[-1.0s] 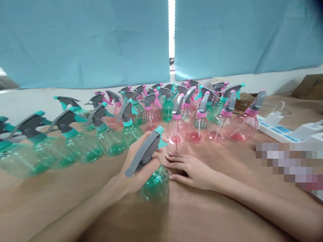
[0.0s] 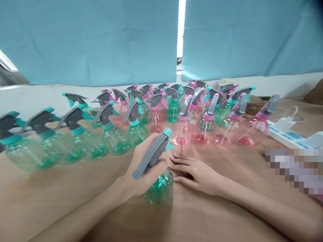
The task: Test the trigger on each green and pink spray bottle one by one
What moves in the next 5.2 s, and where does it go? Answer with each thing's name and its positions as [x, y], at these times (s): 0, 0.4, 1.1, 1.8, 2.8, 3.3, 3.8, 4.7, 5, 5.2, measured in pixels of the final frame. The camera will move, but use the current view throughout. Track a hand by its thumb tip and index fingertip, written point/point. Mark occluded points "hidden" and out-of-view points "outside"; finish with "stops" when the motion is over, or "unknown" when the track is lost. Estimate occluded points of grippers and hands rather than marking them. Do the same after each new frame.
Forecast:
right hand: [176, 182]/[168, 166] [176, 181]/[168, 166] [177, 181]/[168, 167] [177, 180]/[168, 167] [177, 180]/[168, 167] [177, 180]/[168, 166] [177, 180]/[168, 166] [179, 174]/[171, 164] stops

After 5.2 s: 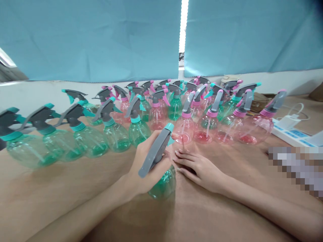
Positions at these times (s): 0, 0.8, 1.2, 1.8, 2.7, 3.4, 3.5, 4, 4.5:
left hand: [168, 157]/[171, 144] [168, 157]/[171, 144] [168, 157]/[172, 144] [166, 158]/[167, 155] [170, 156]/[171, 143] [169, 156]/[171, 144] [169, 156]/[172, 142] [168, 157]/[172, 143] [169, 163]/[168, 158]

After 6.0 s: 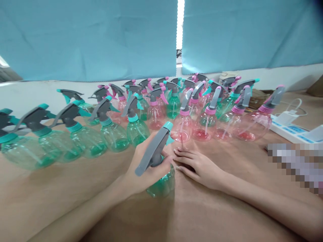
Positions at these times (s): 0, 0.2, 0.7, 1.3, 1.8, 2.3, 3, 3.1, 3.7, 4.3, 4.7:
green spray bottle: hidden [159, 170] [158, 170] [159, 170] [159, 171] [158, 177] [156, 185] [154, 180] [157, 134] [157, 127] [159, 125]
right hand: [179, 169]/[171, 160] [179, 168]/[171, 160] [179, 169]/[172, 161] [179, 169]/[172, 160] [179, 169]/[171, 161] [179, 170]/[172, 161] [156, 195]/[161, 155] [157, 185]/[161, 151] [162, 140]/[162, 122] [163, 136]/[164, 118] [189, 126]/[189, 120]

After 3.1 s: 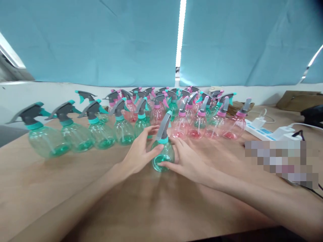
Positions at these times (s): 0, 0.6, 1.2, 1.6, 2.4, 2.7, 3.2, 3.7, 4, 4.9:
green spray bottle: [163, 150] [161, 128] [161, 123] [164, 120] stops
pink spray bottle: [181, 124] [181, 124] [181, 124] [181, 124] [183, 121] [187, 130] [176, 148] [152, 148] [152, 145] [153, 143]
left hand: [163, 145]/[159, 129] [153, 171]/[156, 158] [161, 171]/[162, 156] [171, 162]/[172, 150] [172, 147]/[174, 146] [179, 139]/[176, 132] [178, 135]/[177, 120] [157, 136]/[162, 128] [157, 135]/[162, 126] [159, 134]/[162, 121]
right hand: [162, 163]/[165, 139] [163, 135]/[164, 120] [164, 132]/[166, 118] [185, 123]/[186, 119] [176, 123]/[184, 123] [181, 135]/[185, 127] [162, 165]/[169, 150] [175, 150]/[171, 142] [170, 157]/[164, 150] [168, 156]/[162, 153]

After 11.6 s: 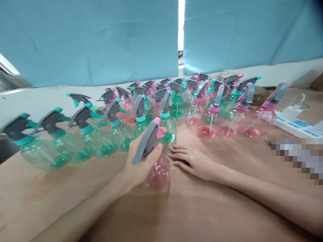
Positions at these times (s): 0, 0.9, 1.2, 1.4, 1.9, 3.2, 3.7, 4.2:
left hand: [161, 145]/[163, 130] [158, 148]/[161, 146] [158, 147]/[163, 141] [160, 148]/[168, 131] [160, 147]/[167, 138] [159, 146]/[166, 136] [159, 148]/[164, 145] [160, 147]/[165, 135]

